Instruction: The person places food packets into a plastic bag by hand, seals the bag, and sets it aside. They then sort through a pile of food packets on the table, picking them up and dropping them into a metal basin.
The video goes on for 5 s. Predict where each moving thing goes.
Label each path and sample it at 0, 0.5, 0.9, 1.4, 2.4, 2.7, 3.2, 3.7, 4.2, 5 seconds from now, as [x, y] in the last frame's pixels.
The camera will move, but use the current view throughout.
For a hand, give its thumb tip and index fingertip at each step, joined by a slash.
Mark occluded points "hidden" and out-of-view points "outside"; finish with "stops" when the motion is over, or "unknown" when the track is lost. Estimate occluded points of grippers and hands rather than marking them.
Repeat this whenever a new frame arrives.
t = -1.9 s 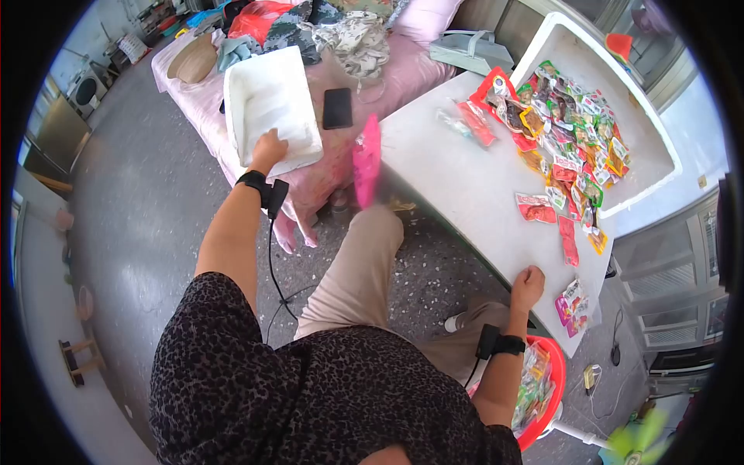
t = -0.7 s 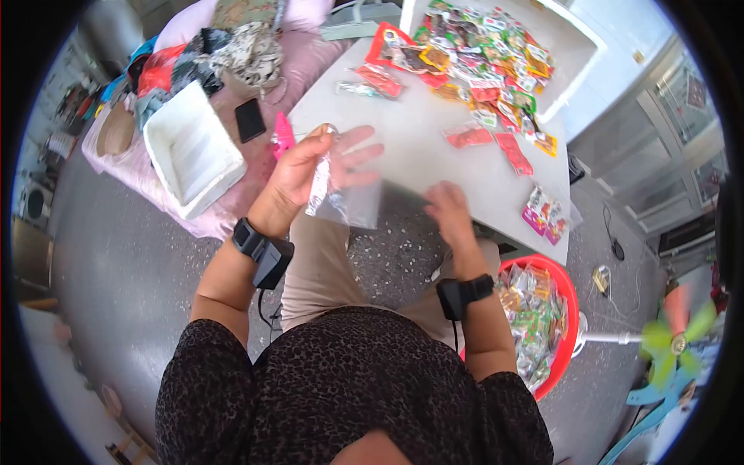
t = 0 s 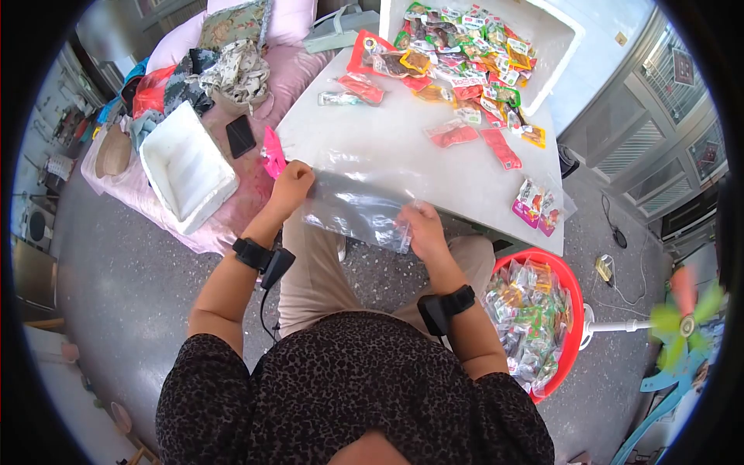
clear zip plastic bag: [360, 203] [364, 199] [372, 207] [373, 198] [356, 165] [331, 112] [367, 128] [370, 129] stops
long red snack packet: [452, 134] [452, 134] [452, 134] [452, 134] [452, 134] [452, 134] [452, 134] [450, 141] [424, 138] [442, 161]
left hand: [311, 176]/[310, 175] [389, 219]/[380, 217] [390, 220]/[386, 221] [384, 218]/[378, 219] [342, 167]/[340, 162] [346, 131]/[347, 123] [392, 148]/[390, 149] [404, 150]/[400, 151] [404, 147]/[419, 132] [408, 153]/[406, 149]
right hand: [404, 208]/[403, 210] [376, 223]/[379, 216] [387, 230]/[383, 224] [385, 228]/[380, 216] [388, 173]/[384, 178] [374, 135]/[371, 137] [421, 145]/[423, 146] [452, 129]/[469, 125] [446, 129]/[449, 129] [464, 152]/[463, 153]

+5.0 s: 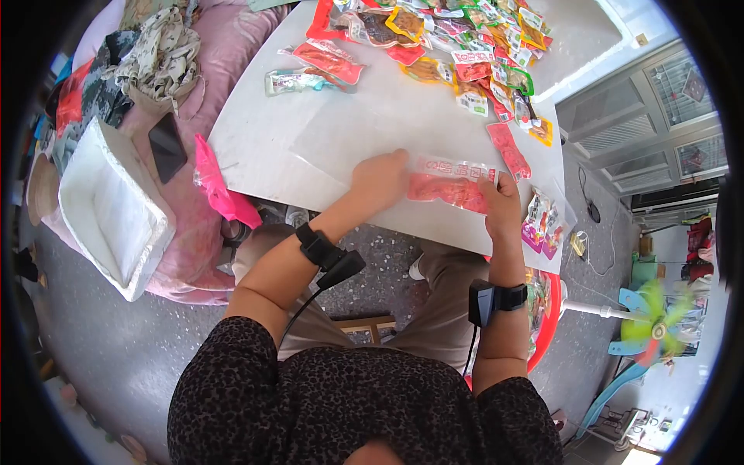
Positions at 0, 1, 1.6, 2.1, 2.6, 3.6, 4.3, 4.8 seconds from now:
clear zip plastic bag: [352, 139] [355, 148] [353, 150] [353, 144] [346, 160] [331, 151] [336, 156] [343, 162]
long red snack packet: [451, 185] [380, 154] [380, 154] [375, 147] [357, 151] [340, 153] [344, 153] [361, 147]
long red snack packet: [509, 150] [502, 140] [494, 159] [444, 196] [382, 165] [336, 168] stops
long red snack packet: [329, 62] [329, 62] [329, 62] [329, 62] [329, 62] [329, 62] [415, 107] [443, 199]
left hand: [405, 173]/[400, 164] [419, 170]/[402, 169] [413, 175]/[403, 169] [410, 173]/[401, 169] [416, 182]/[411, 179] [393, 178]/[391, 172] stops
right hand: [483, 177]/[480, 176] [495, 148]/[509, 135] [511, 171]/[507, 164] [469, 195]/[458, 189] [427, 170]/[417, 163] [361, 73]/[368, 66] [455, 124]/[456, 119] [476, 215]/[480, 212]

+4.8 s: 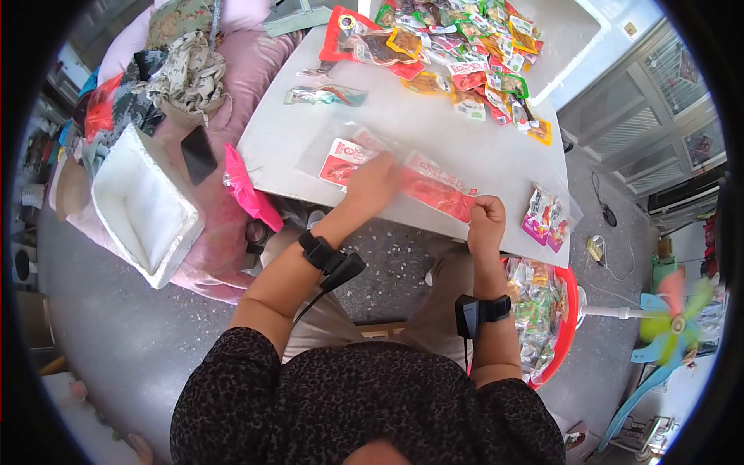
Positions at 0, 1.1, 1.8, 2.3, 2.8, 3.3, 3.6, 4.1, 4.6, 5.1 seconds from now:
clear zip plastic bag: [351, 160] [352, 180] [368, 185] [381, 182] [429, 219] [459, 236] [461, 237] [436, 254] [436, 288] [453, 299]
long red snack packet: [366, 149] [362, 170] [368, 179] [391, 189] [439, 227] [470, 247] [469, 247] [445, 271] [442, 300] [449, 313]
long red snack packet: [349, 166] [345, 188] [357, 184] [370, 198] [415, 235] [454, 256] [455, 252] [424, 275] [423, 304] [435, 314]
long red snack packet: [439, 189] [359, 186] [375, 190] [387, 210] [433, 255] [469, 276] [470, 273] [446, 295] [441, 320] [447, 331]
left hand: [396, 170]/[390, 168] [404, 209]/[398, 202] [388, 222]/[395, 215] [384, 156]/[384, 156] [411, 199]/[408, 198] [415, 211]/[417, 203] [433, 240]/[435, 230] [432, 272]/[441, 255] [424, 291]/[424, 288] [434, 300]/[429, 299]
right hand: [473, 205]/[476, 202] [408, 213]/[402, 194] [438, 208]/[443, 193] [443, 195]/[446, 186] [505, 222]/[504, 216] [526, 229]/[532, 226] [533, 233]/[538, 228] [525, 262]/[526, 249] [503, 302]/[505, 290] [505, 307]/[504, 301]

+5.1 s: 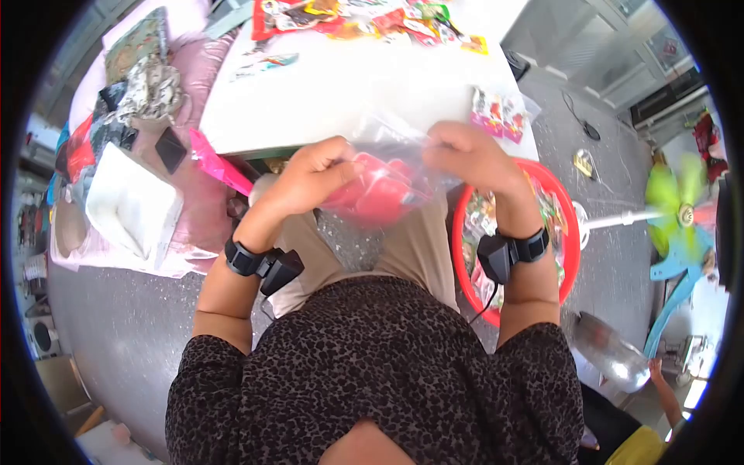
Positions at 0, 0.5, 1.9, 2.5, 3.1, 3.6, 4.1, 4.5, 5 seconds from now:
clear zip plastic bag: [384, 174] [526, 196] [512, 195] hidden hidden hidden hidden hidden hidden
long red snack packet: [381, 186] [527, 198] [518, 198] hidden hidden hidden hidden hidden hidden
long red snack packet: [366, 189] [523, 200] [516, 201] hidden hidden hidden hidden hidden hidden
long red snack packet: [379, 200] [528, 206] [520, 203] hidden hidden hidden hidden hidden hidden
left hand: [355, 170]/[351, 171] [317, 179]/[314, 179] [267, 199]/[265, 195] [261, 210]/[256, 206] [268, 206]/[263, 201] [275, 204]/[270, 196] [296, 196]/[294, 188] [307, 198]/[304, 190] [307, 196]/[303, 190]
right hand: [428, 156]/[426, 153] [551, 197]/[552, 198] [517, 221]/[517, 222] [388, 169]/[389, 167] [350, 190]/[350, 185] stops

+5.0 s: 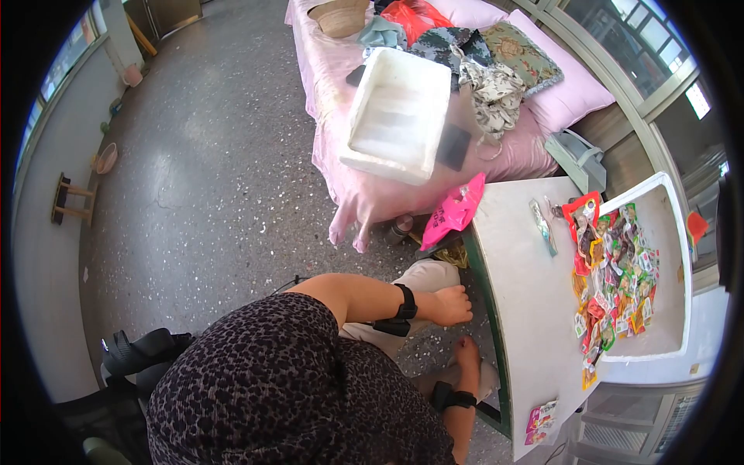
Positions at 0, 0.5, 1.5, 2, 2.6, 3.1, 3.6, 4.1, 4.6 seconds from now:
left hand: [456, 321]/[460, 315] [454, 321]/[460, 316] [457, 319]/[461, 316] [457, 321]/[461, 317] [457, 319]/[461, 315] [461, 316]/[463, 313] [464, 314]/[464, 311] [483, 310]/[486, 306] [570, 229]/[575, 219]

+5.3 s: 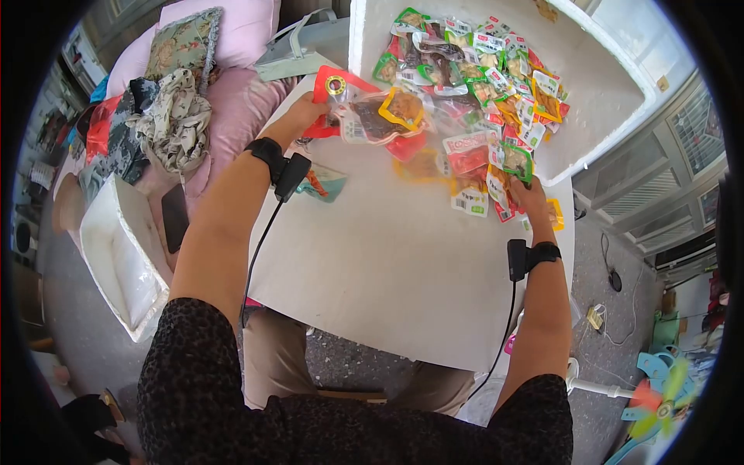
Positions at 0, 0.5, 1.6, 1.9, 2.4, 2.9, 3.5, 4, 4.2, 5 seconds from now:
large red-bordered meat packet: [346, 102] [356, 135] [385, 362] [421, 409] [438, 454] [495, 420] [480, 409] stops
clear packet of dark meat: [377, 119] [401, 129] [559, 435] [510, 442] [471, 437] [471, 437] [471, 437] [471, 437] hidden hidden
small yellow-bordered snack packet: [402, 109] [410, 117] [405, 125] stops
small dark snack packet: [307, 132] [307, 132] [307, 132] [307, 132] [307, 132] [307, 132] [307, 132] [307, 132] [316, 126] [373, 183]
teal and clear snack packet: [320, 183] [320, 183] [320, 183] [320, 183] [320, 183] [320, 183] [320, 183] [320, 183] [320, 183] [293, 176]
flat red snack packet: [406, 145] [406, 145] [406, 145] [406, 145] [406, 145] [406, 145] [406, 145] [406, 145] [406, 145] [367, 253]
green-bordered snack packet: [515, 163] hidden [440, 211] [440, 211] [440, 211] [440, 211] [440, 211] [440, 211] [440, 211] hidden
yellow and white snack packet: [551, 215] [551, 215] [551, 215] [551, 215] [551, 215] [551, 215] [551, 215] [551, 215] [551, 215] [498, 200]
orange snack packet with white label: hidden [485, 187] [485, 187] [485, 187] [485, 187] [485, 187] [485, 187] [485, 187] [485, 187] [417, 235]
left hand: [330, 107]/[329, 103] [342, 141]/[341, 133] [324, 391]/[336, 369] [382, 435]/[393, 422] outside/[424, 464] [403, 431]/[405, 417] [316, 338]/[318, 326] [297, 162]/[291, 144] [304, 142]/[293, 125] [375, 199]/[375, 180]
right hand: [512, 179]/[521, 181] [398, 182]/[411, 162] [562, 446]/[563, 435] [503, 449]/[515, 441] [496, 440]/[483, 429] [496, 452]/[499, 444] [530, 414]/[524, 415] [588, 258]/[584, 252] [550, 193]/[556, 191] [444, 201]/[451, 191]

